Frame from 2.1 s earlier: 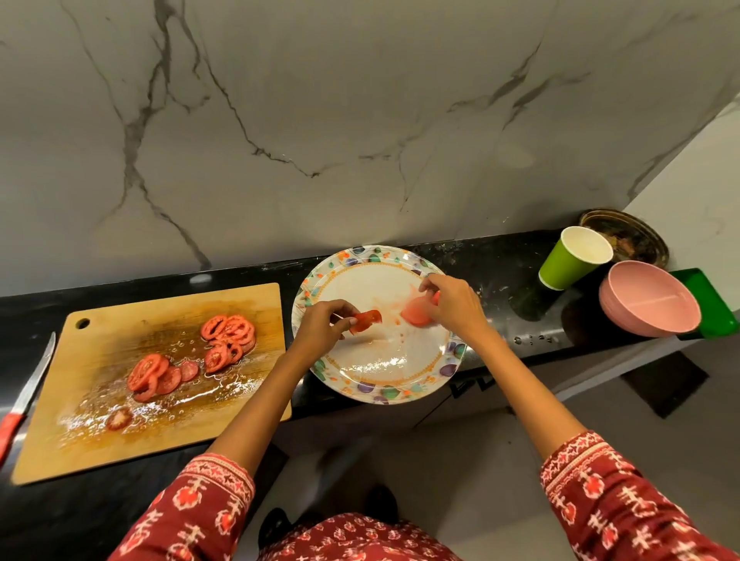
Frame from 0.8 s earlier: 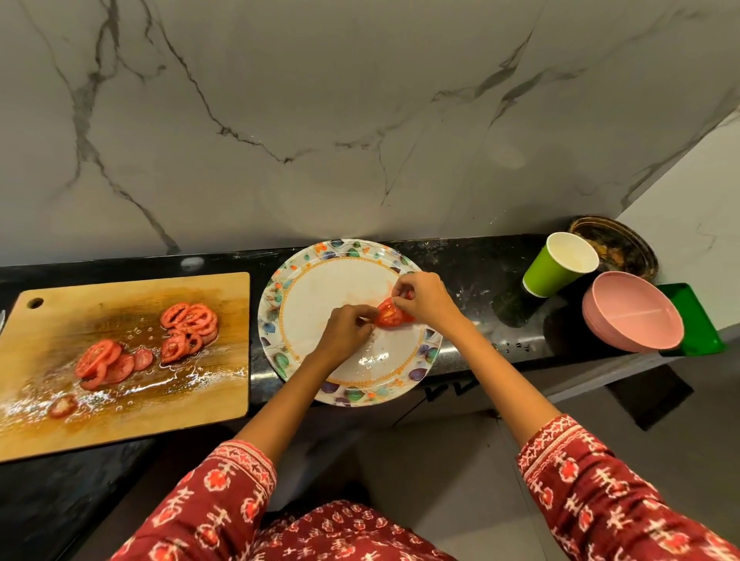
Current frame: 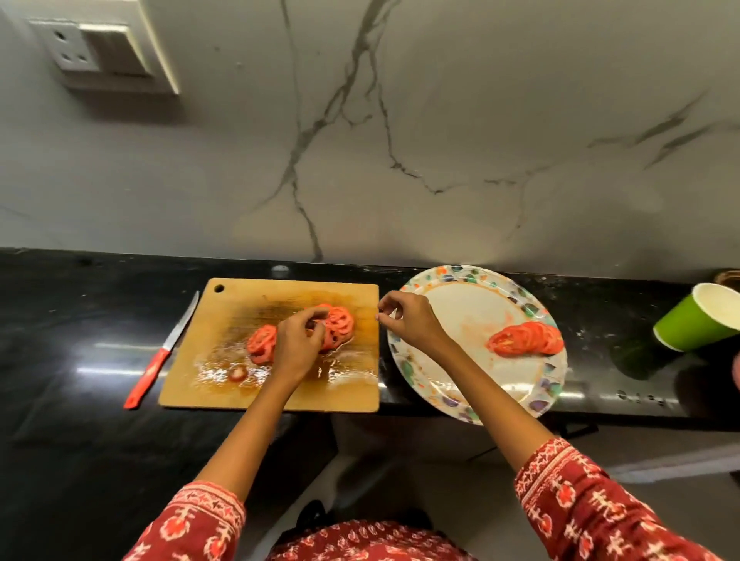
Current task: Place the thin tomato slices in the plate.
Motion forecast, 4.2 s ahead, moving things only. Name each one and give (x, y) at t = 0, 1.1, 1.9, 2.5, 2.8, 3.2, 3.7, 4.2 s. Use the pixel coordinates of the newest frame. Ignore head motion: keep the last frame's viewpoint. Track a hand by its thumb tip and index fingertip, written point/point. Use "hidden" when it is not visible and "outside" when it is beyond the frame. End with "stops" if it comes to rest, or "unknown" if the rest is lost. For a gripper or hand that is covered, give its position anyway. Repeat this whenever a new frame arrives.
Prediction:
thin tomato slice: (261, 340) (248, 321) (236, 329) (232, 332) (234, 332) (278, 317) (410, 318) (496, 329)
thin tomato slice: hidden (269, 340) (257, 342) (266, 325) (273, 320) (310, 313) (465, 320) (536, 314)
left hand: (323, 321)/(327, 307) (235, 324)/(240, 324) (228, 340)/(228, 333) (226, 342)/(225, 337) (226, 342)/(226, 337) (268, 327)/(270, 319) (402, 324)/(402, 316) (482, 333)/(484, 328)
right hand: (379, 316)/(381, 310) (285, 326)/(290, 324) (266, 342)/(264, 326) (267, 321)/(268, 320) (279, 320)/(278, 312) (318, 312)/(315, 306) (473, 323)/(473, 315) (545, 316)/(546, 308)

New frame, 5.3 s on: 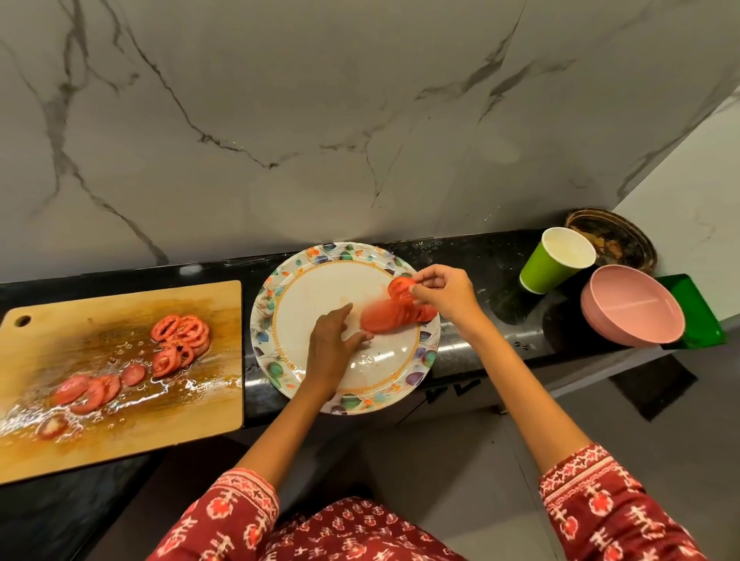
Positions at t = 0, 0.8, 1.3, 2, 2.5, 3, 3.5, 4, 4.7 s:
thin tomato slice: (402, 289) (375, 330) hidden hidden hidden hidden hidden hidden hidden
row of overlapping tomato slices: (402, 312) (392, 315) (391, 315) (401, 310) (398, 311) (388, 314) (385, 313) (384, 316) (401, 311)
left hand: (368, 332)/(348, 303) (382, 337)/(364, 310) (382, 341)/(360, 310) (380, 327)/(375, 297) (378, 326)/(371, 294) (385, 328)/(371, 299) (382, 327)/(369, 298) (377, 330)/(374, 302) (379, 328)/(367, 297)
right hand: (412, 292)/(413, 282) (406, 308)/(410, 304) (410, 307)/(410, 303) (418, 331)/(406, 291) (411, 322)/(401, 294) (392, 333)/(384, 292) (387, 329)/(380, 297) (382, 327)/(377, 300) (423, 322)/(414, 283)

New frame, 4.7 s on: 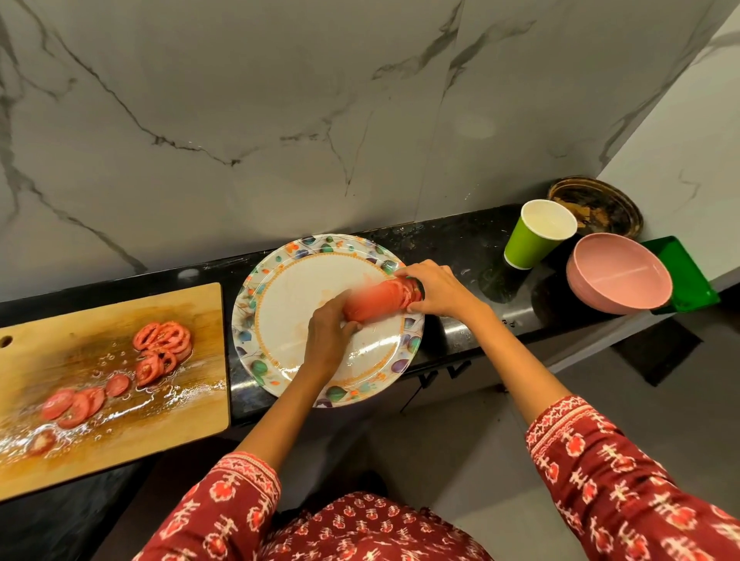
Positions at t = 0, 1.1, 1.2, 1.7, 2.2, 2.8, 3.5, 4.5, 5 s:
thin tomato slice: (58, 403) (58, 403) (58, 403) (58, 403) (58, 403) (58, 401) (68, 374) (139, 333) (282, 319)
thin tomato slice: (146, 337) (146, 337) (146, 337) (146, 337) (146, 337) (126, 343) (165, 337) (172, 308) (343, 293)
row of overlapping tomato slices: (384, 298) (379, 300) (371, 301) stops
left hand: (361, 317)/(348, 288) (343, 326)/(330, 293) (326, 326)/(313, 297) (160, 363)/(149, 341) (31, 412)/(20, 383) (36, 394)/(34, 369) (48, 385)/(48, 378) (118, 339)/(122, 331) (266, 322)/(270, 315)
right hand: (406, 308)/(395, 270) (397, 297)/(394, 252) (377, 294)/(373, 261) (212, 336)/(204, 316) (154, 332)/(159, 310) (123, 340)/(115, 330) (165, 310)/(160, 303) (180, 298)/(177, 287) (353, 285)/(346, 277)

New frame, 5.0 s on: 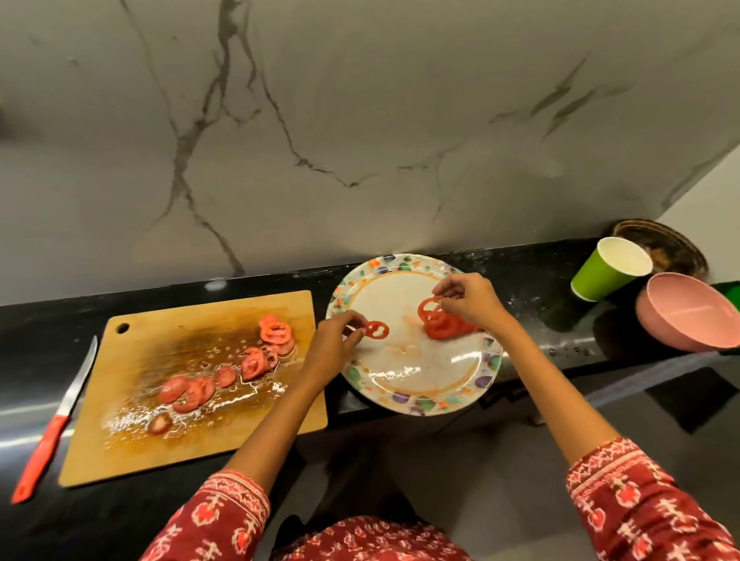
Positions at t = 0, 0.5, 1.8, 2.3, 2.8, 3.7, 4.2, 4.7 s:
thin tomato slice: (376, 330) (407, 328) (437, 329) stops
thin tomato slice: (432, 310) (440, 327) hidden hidden hidden hidden hidden hidden
left hand: (364, 331)/(367, 324) (395, 327)/(397, 322) (443, 344)/(424, 315) (442, 341)/(427, 307) (443, 346)/(421, 303) (233, 354)/(228, 328) (172, 383)/(167, 354) (166, 374)/(165, 347)
right hand: (444, 303)/(436, 295) (447, 313)/(444, 310) (454, 319)/(451, 313) (475, 311)/(459, 297) (478, 305)/(463, 287) (288, 332)/(282, 315) (269, 325)/(270, 312) (273, 326)/(273, 319)

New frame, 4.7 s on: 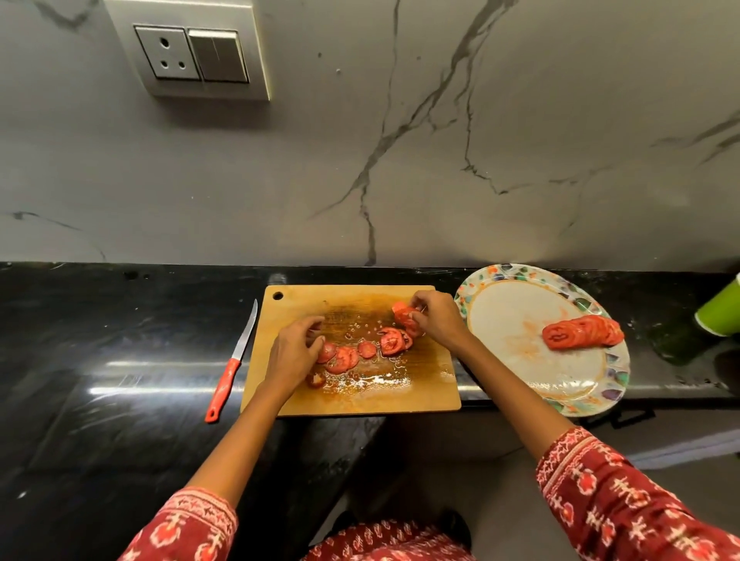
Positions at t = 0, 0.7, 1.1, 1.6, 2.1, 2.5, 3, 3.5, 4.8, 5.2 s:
thin tomato slice: (325, 352) (329, 333) (325, 332) (336, 327) (439, 314) (505, 326) (524, 332) (527, 339) (546, 336) (548, 336)
thin tomato slice: (406, 315) (412, 328) (413, 326) (413, 326) (511, 316) (575, 326) (569, 335) (568, 338) hidden hidden
left hand: (323, 337)/(322, 314) (320, 342)/(320, 338) (314, 338)/(316, 336) (324, 332)/(326, 325) (426, 319)/(428, 314) (492, 329)/(492, 324) (511, 332)/(508, 327) (513, 341)/(510, 335) (554, 350)/(533, 319) (552, 346)/(538, 327)
right hand: (411, 310)/(410, 305) (391, 282)/(387, 277) (412, 314)/(405, 304) (417, 326)/(411, 319) (515, 323)/(513, 315) (577, 324)/(574, 320) (564, 326)/(563, 325) (567, 318)/(568, 319) (556, 348)/(544, 308) (553, 345)/(542, 303)

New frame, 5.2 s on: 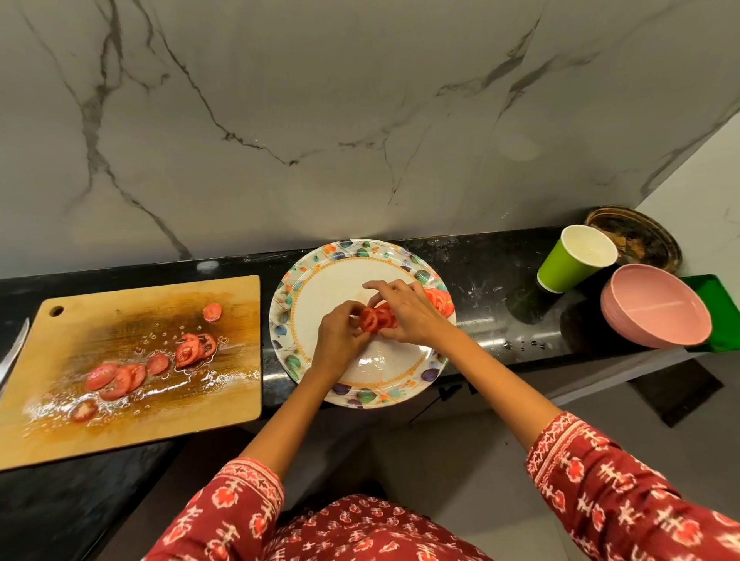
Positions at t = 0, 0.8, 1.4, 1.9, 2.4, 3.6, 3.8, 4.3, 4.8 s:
left hand: (375, 329)/(364, 309) (373, 332)/(366, 309) (380, 333)/(369, 311) (385, 330)/(371, 310) (387, 331)/(369, 300) (359, 329)/(345, 301) (373, 331)/(358, 302) (381, 332)/(365, 303) (368, 331)/(356, 308)
right hand: (375, 328)/(364, 284) (376, 331)/(369, 287) (376, 332)/(371, 288) (383, 332)/(373, 284) (395, 328)/(383, 277) (373, 330)/(362, 280) (377, 335)/(369, 280) stops

